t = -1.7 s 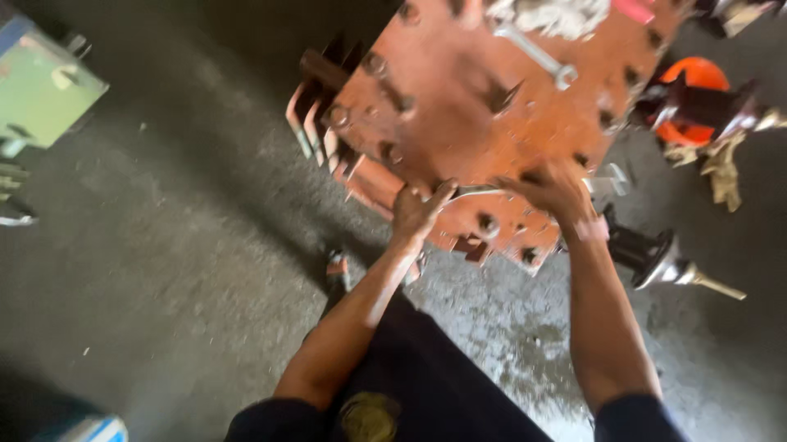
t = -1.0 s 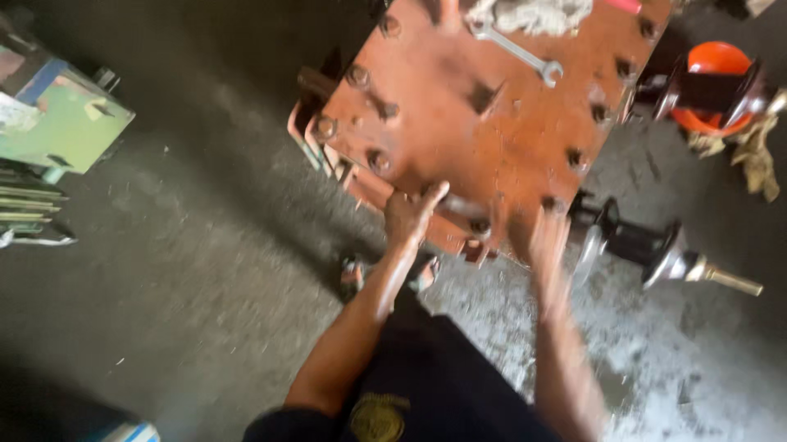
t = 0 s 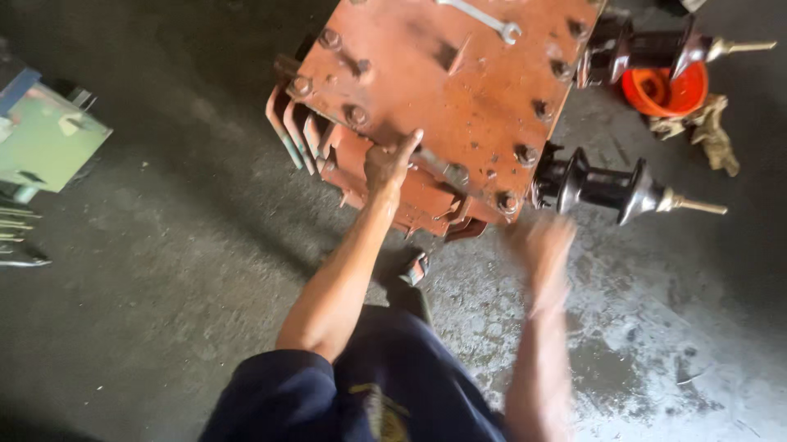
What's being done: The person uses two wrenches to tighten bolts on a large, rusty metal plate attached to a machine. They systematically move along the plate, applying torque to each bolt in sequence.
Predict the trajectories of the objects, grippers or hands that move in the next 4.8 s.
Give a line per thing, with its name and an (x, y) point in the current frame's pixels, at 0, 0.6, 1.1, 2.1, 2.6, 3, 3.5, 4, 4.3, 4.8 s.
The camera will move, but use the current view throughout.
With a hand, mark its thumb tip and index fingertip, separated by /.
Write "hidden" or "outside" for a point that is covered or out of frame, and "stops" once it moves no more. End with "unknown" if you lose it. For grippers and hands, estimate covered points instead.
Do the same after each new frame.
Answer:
long steel ring wrench: (473, 192) (469, 120) (471, 84) (462, 115) (457, 125) (463, 91) (476, 135) (537, 142) (513, 119) (559, 211)
steel open-ended wrench: hidden hidden (402, 155) hidden hidden (370, 150) (364, 198) (460, 228) (464, 230) (466, 232)
rusty hex bolt: (457, 174) (457, 174) (457, 174) (457, 174) (457, 174) (457, 174) (457, 174) (469, 185) stops
left hand: (415, 136)/(407, 156) (406, 166)/(400, 182) (414, 108)/(405, 118) (391, 161)/(383, 161) (385, 132)/(355, 118) (408, 93)/(395, 99) (382, 180)/(380, 178) (449, 180)/(463, 198) (459, 191)/(463, 194) (459, 188)/(469, 197)
right hand: (501, 203)/(511, 219) (493, 117)/(503, 103) (487, 95)/(503, 86) (482, 121)/(493, 105) (474, 115)/(484, 101) (484, 102)/(502, 78) (478, 137)/(496, 137) (518, 156)/(540, 134) (509, 148)/(524, 126) (547, 200)/(563, 212)

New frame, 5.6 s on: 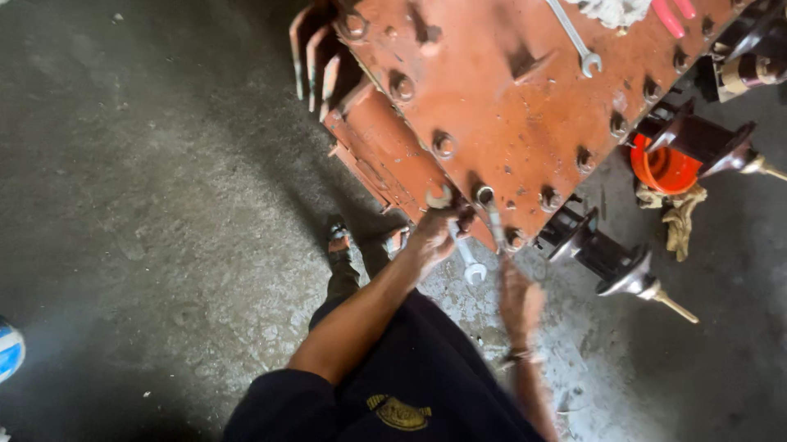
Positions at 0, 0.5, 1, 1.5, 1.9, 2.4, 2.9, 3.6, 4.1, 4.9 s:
long steel ring wrench: (504, 255) (554, 172) (514, 254) (544, 265) (542, 223) (523, 152) (523, 237) (471, 236) (524, 139) (523, 215)
steel open-ended wrench: (459, 238) (454, 232) (440, 246) (411, 217) (420, 217) hidden hidden (381, 212) (391, 217) (390, 212)
rusty hex bolt: (484, 195) (478, 191) (477, 191) (466, 190) (464, 198) hidden hidden hidden hidden hidden
left hand: (465, 197)/(465, 203) (460, 184)/(465, 192) (452, 198)/(456, 204) (439, 194)/(444, 189) (455, 196)/(454, 197) (457, 183)/(435, 195) (469, 185)/(448, 187) (447, 165)/(420, 169) (452, 178)/(426, 177) (450, 176)/(428, 179)
right hand: (522, 244)/(522, 263) (542, 173)/(558, 172) (533, 239)/(532, 256) (549, 264)/(545, 281) (529, 214)/(546, 217) (530, 166)/(557, 145) (539, 243)/(548, 243) (509, 260)/(512, 262) (530, 159)/(558, 139) (525, 235)/(553, 230)

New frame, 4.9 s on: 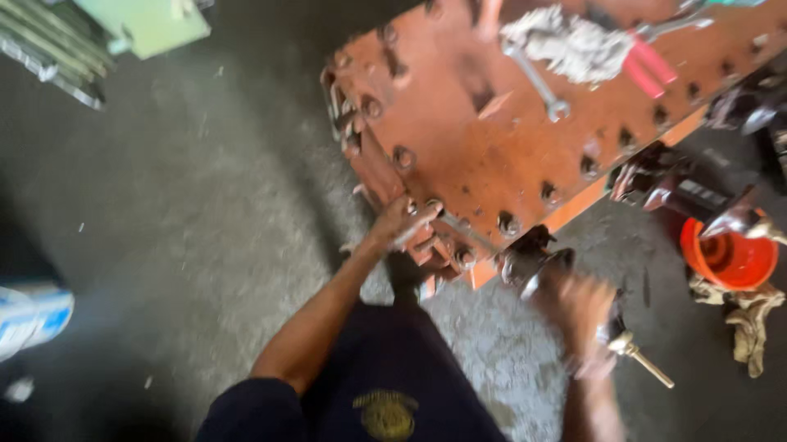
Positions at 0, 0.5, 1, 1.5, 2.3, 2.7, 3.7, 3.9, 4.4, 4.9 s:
long steel ring wrench: (510, 258) (512, 209) (519, 189) (524, 229) (499, 215) (509, 156) (568, 230) (589, 256) (533, 210) (537, 206)
steel open-ended wrench: (381, 236) (374, 239) (380, 203) (373, 218) (363, 239) (373, 197) (435, 295) (437, 296) (467, 270) (460, 272)
left hand: (440, 209)/(424, 213) (434, 204)/(419, 194) (458, 159)/(428, 151) (444, 201)/(423, 196) (421, 204)/(400, 194) (443, 157)/(416, 164) (447, 269)/(456, 265) (448, 260)/(459, 251) (441, 223)/(465, 231) (454, 231)/(456, 227)
right hand: (508, 278)/(541, 279) (523, 218)/(541, 189) (511, 204)/(545, 194) (526, 248)/(556, 245) (511, 223)/(550, 224) (521, 163)/(549, 166) (570, 240)/(589, 249) (590, 246)/(616, 258) (537, 218)/(551, 193) (533, 208)/(547, 195)

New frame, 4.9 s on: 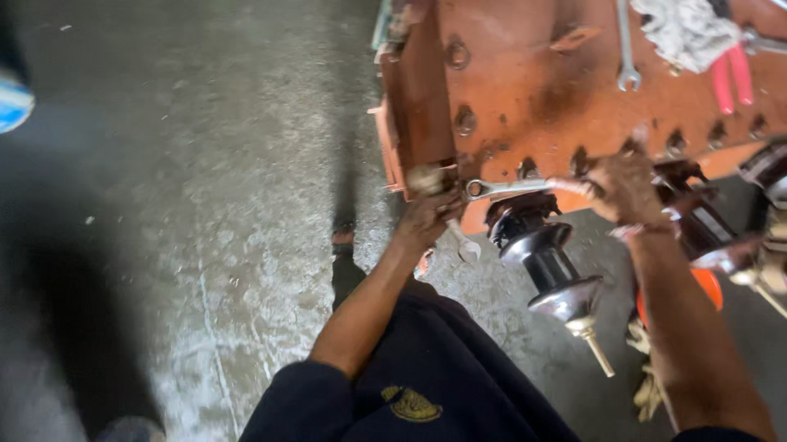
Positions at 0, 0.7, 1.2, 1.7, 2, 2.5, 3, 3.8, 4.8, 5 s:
long steel ring wrench: (551, 184) (533, 304) (600, 274) (613, 222) (527, 127) (514, 188) (516, 170) (489, 111) (499, 127) (497, 103)
steel open-ended wrench: (449, 220) (456, 232) (440, 242) (439, 212) (438, 220) hidden hidden (422, 208) stops
left hand: (461, 177)/(464, 175) (467, 192)/(471, 195) (459, 209)/(462, 211) (432, 181)/(433, 160) (425, 158)/(439, 165) (451, 157)/(444, 168) (438, 150)/(434, 160) (426, 137)/(415, 149) (425, 134)/(419, 147) (440, 137)/(430, 142)
right hand: (548, 183)/(565, 178) (545, 295)/(527, 320) (607, 277)/(615, 293) (612, 209)/(619, 213) (520, 141)/(561, 129) (523, 162)/(545, 164) (508, 132)/(517, 118) (475, 116)/(508, 102) (494, 109)/(519, 106) (484, 115)/(516, 84)

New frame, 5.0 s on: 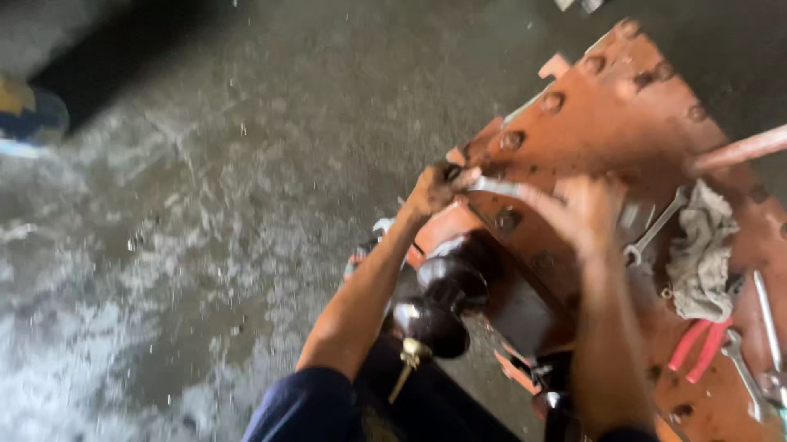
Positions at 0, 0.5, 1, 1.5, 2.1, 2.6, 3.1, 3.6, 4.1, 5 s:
long steel ring wrench: (535, 196) (542, 145) (513, 234) (558, 177) (522, 207) (662, 218) (648, 209) (644, 211) (631, 216) (640, 214)
steel open-ended wrench: (412, 211) (412, 200) (412, 188) (415, 209) (414, 174) (458, 215) (510, 187) (508, 192) (500, 198) (493, 198)
left hand: (478, 174)/(467, 180) (474, 159)/(461, 165) (473, 142)/(460, 156) (479, 167)/(465, 172) (482, 122)/(467, 124) (489, 186)/(487, 182) (545, 184)/(541, 177) (538, 191)/(538, 185) (531, 192)/(522, 184) (520, 194)/(521, 186)
right hand: (519, 190)/(559, 202) (543, 155)/(592, 149) (524, 234)/(545, 264) (561, 192)/(602, 189) (520, 229)/(557, 240) (621, 248)/(619, 278) (625, 247)/(617, 257) (613, 248)/(605, 252) (606, 249)/(608, 278) (613, 249)/(608, 271)

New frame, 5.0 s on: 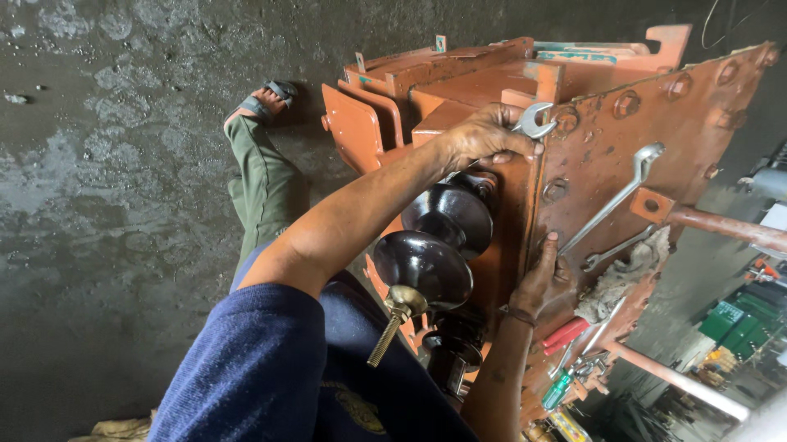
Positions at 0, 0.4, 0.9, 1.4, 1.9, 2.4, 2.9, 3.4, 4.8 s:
long steel ring wrench: (595, 221) (576, 217) (534, 200) (509, 185) (500, 194) (513, 196) (550, 145) (538, 152) (563, 135)
steel open-ended wrench: (504, 138) (489, 134) (448, 103) (420, 59) (427, 52) (426, 92) (430, 99) (412, 100) (475, 58)
rusty hex bolt: (566, 120) (566, 120) (566, 120) (566, 120) (566, 120) (566, 120) (534, 112) hidden hidden
left hand: (537, 152)/(538, 142) (531, 150)/(535, 128) (489, 112)/(481, 72) (460, 55)/(463, 54) (463, 67)/(465, 78) (483, 61)/(461, 88) (493, 109)/(482, 107) (512, 100)/(480, 88) (497, 61)/(507, 60)
right hand: (554, 236)/(536, 251) (542, 233)/(528, 263) (516, 214)/(501, 230) (499, 203)/(485, 230) (490, 212)/(478, 243) (518, 207)/(515, 229) (553, 179)/(581, 188) (553, 153)/(572, 168) (553, 142)/(573, 148)

